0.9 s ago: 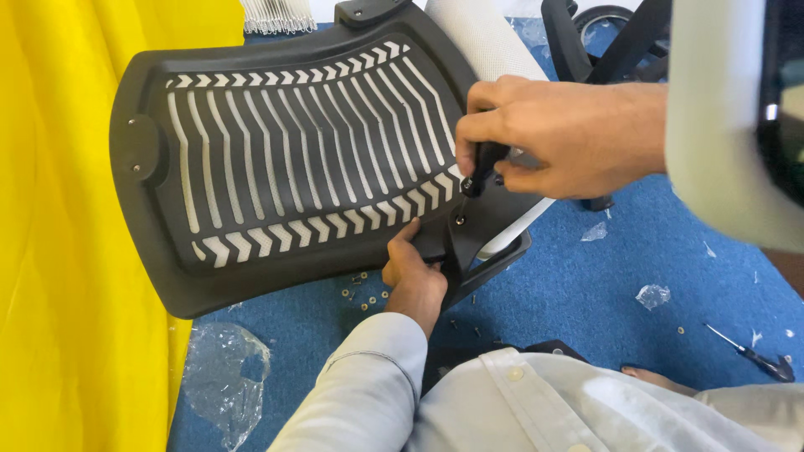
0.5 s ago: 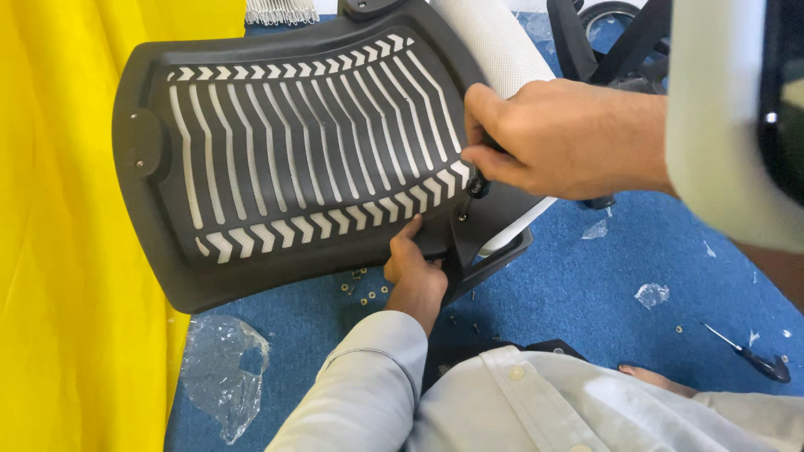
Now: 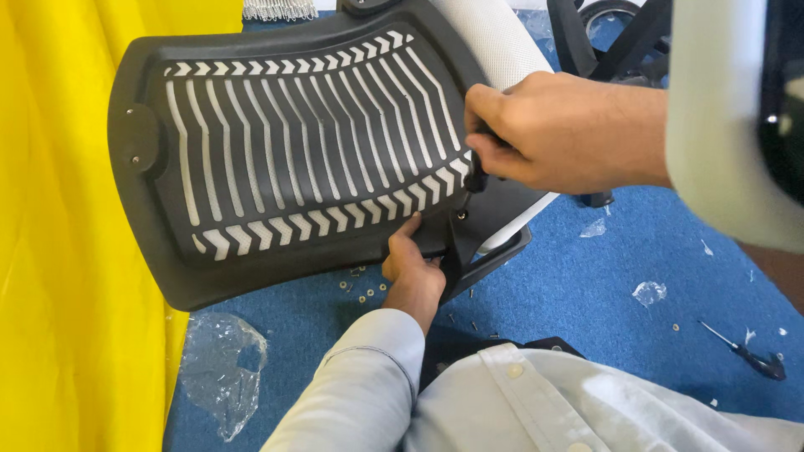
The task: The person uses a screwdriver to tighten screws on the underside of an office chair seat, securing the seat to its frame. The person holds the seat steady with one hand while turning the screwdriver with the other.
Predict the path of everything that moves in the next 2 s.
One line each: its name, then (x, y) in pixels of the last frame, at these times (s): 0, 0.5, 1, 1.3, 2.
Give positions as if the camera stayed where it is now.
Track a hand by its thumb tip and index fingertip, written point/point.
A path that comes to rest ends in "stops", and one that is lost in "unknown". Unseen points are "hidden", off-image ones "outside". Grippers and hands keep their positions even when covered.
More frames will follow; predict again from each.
black-handled screwdriver: (477, 173) (482, 167) (483, 172) (479, 152) (491, 168)
right hand: (482, 153)/(491, 128) (485, 134)/(502, 106) (481, 148)/(489, 122) (479, 173)/(494, 128) (494, 152)/(485, 117)

